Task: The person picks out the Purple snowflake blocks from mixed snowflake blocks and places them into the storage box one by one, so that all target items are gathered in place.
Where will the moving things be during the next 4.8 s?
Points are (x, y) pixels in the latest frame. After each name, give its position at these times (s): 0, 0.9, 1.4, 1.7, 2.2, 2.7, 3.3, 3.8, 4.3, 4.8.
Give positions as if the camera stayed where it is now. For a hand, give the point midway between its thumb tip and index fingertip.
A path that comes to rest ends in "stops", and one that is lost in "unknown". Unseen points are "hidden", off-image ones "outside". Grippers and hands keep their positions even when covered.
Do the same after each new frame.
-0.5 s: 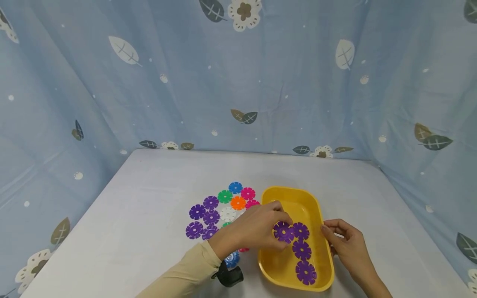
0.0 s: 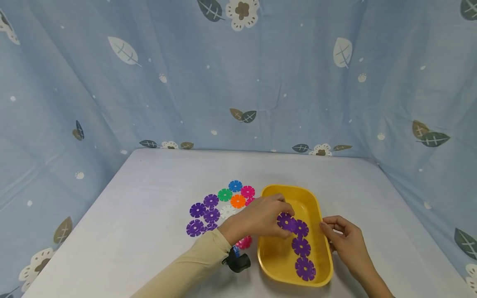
purple snowflake block: (286, 222) (293, 211) (298, 207) (298, 206) (300, 207) (301, 210) (301, 212) (301, 211) (297, 212) (297, 212)
left hand: (292, 229) (297, 216) (301, 213) (301, 213) (302, 214) (303, 215) (303, 215) (308, 215) (305, 214) (305, 224)

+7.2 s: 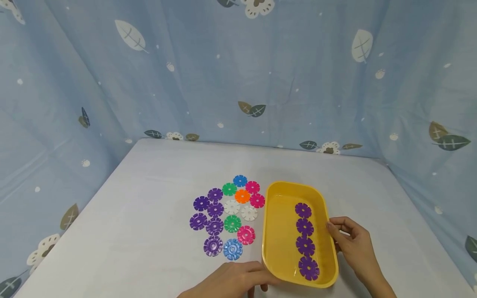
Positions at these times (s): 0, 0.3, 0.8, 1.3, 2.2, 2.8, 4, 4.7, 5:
left hand: outside (259, 295) (234, 276) (217, 266) (195, 241) (195, 225) (198, 223) (198, 226) (197, 228)

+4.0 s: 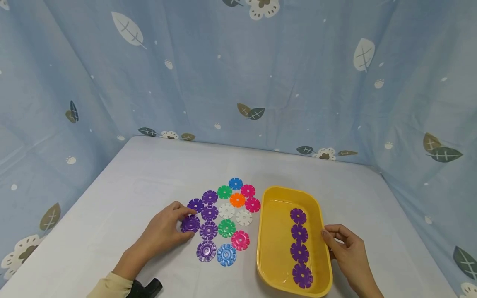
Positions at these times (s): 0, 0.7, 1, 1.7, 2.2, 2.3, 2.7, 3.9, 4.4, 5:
purple snowflake block: (190, 224) (188, 226) (187, 228) (186, 235) (186, 242) (186, 245) (187, 253) (213, 275) (232, 270) (257, 271)
left hand: (192, 226) (191, 230) (191, 232) (189, 237) (190, 246) (190, 249) (191, 257) (220, 282) (239, 278) (264, 279)

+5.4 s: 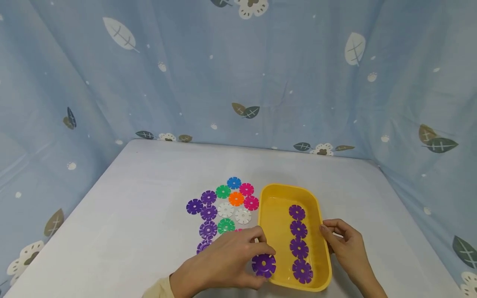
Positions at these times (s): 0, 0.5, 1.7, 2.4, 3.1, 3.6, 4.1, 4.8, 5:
purple snowflake block: (264, 264) (273, 259) (287, 261) (281, 265) (283, 268) stops
left hand: (271, 272) (281, 267) (292, 270) (284, 275) (287, 276) (288, 277) (292, 273) (298, 269) (299, 273)

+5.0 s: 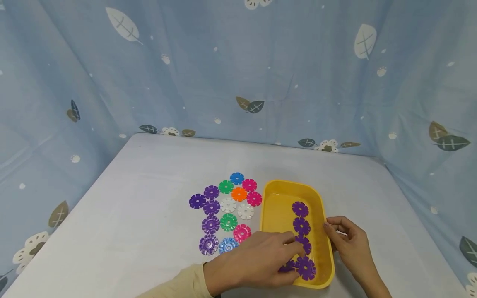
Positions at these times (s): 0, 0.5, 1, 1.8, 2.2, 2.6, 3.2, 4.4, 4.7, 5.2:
left hand: (301, 271) (298, 278) (288, 295) outside (250, 297) (237, 291) (217, 266) (209, 247) stops

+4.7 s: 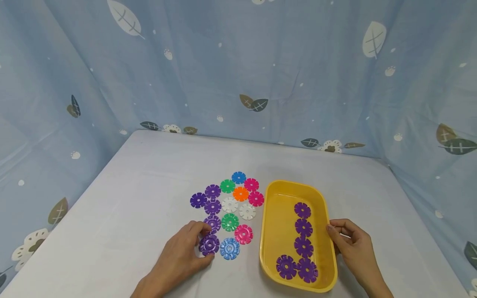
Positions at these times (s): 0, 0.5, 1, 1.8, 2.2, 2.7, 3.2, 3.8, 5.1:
purple snowflake block: (209, 245) (208, 246) (207, 250) (206, 252) (208, 258) (220, 268) (233, 279) (243, 278) (263, 262)
left hand: (211, 247) (211, 249) (212, 254) (212, 258) (215, 266) (227, 279) (240, 288) (251, 287) (269, 269)

